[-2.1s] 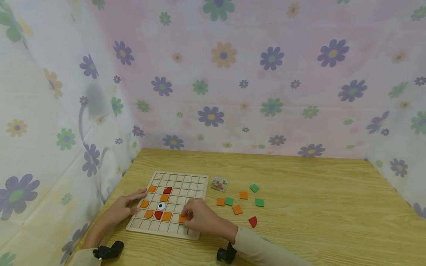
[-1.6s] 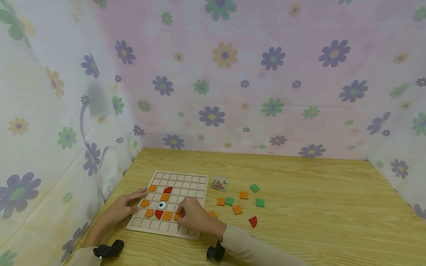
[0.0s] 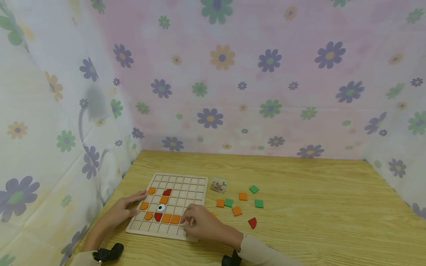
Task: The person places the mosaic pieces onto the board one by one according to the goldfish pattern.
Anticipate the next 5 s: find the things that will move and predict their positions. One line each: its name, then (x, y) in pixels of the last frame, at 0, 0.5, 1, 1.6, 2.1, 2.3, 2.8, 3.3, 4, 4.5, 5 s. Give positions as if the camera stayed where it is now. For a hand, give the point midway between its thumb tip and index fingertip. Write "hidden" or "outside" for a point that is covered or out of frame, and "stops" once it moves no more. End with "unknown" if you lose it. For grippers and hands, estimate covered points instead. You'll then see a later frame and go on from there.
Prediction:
orange square tile: (237, 211) (237, 211) (237, 211) (237, 211) (237, 210) (237, 211) (236, 212) (230, 212) (213, 210) (200, 208) (189, 208)
right hand: (185, 228) (199, 229) (216, 227) (234, 220) (241, 214) (240, 214) (240, 214) (235, 214) (217, 213) (204, 210) (193, 210)

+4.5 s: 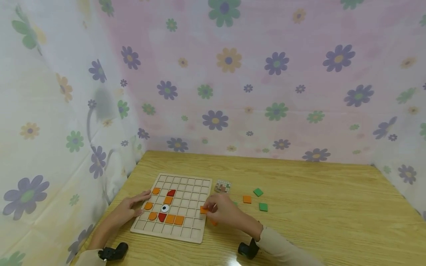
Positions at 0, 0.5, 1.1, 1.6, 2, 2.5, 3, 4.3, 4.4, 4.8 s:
orange square tile: (204, 210) (193, 209) (179, 210) (173, 209) stops
right hand: (208, 212) (197, 212) (182, 213) (176, 211) (177, 212) (182, 213) (195, 211) (242, 205) (245, 204) (250, 202)

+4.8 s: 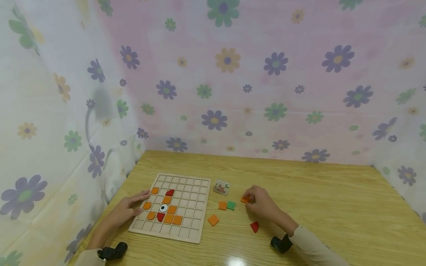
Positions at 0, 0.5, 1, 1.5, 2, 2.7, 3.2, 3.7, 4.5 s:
orange square tile: (245, 199) (244, 200) (238, 201) (223, 203) (205, 206) (188, 209) (182, 212) stops
right hand: (248, 203) (250, 202) (242, 203) (228, 205) (209, 209) (192, 212) (185, 215) (182, 213) (199, 210)

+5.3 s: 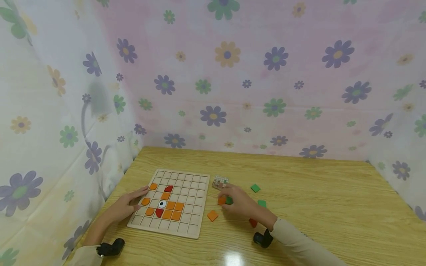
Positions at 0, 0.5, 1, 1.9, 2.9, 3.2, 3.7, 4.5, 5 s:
orange square tile: (222, 200) (221, 201) (217, 199) (191, 197) (172, 197) stops
right hand: (223, 204) (224, 203) (220, 201) (192, 201) (178, 201) (176, 199) (178, 199) (194, 208) (214, 220)

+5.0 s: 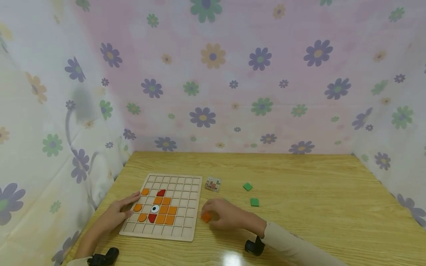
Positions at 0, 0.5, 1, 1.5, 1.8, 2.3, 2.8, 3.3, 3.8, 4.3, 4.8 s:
orange square tile: (206, 217) (209, 221) (209, 221) (204, 216) (197, 212) (188, 205) (178, 203) stops
right hand: (208, 221) (213, 225) (213, 224) (209, 218) (203, 213) (191, 208) (182, 205) (179, 204) (180, 205) (193, 207) (215, 214)

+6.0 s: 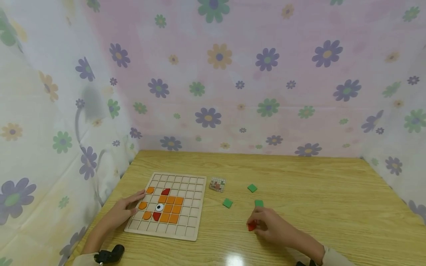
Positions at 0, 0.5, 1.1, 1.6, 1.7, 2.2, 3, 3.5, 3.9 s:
red quarter-circle tile: (252, 225) (248, 225) (244, 226) (241, 225) (240, 226) (233, 222) (199, 220) (185, 219) (183, 217)
right hand: (254, 231) (248, 228) (243, 231) (241, 232) (241, 232) (235, 229) (200, 224) (186, 223) (183, 221)

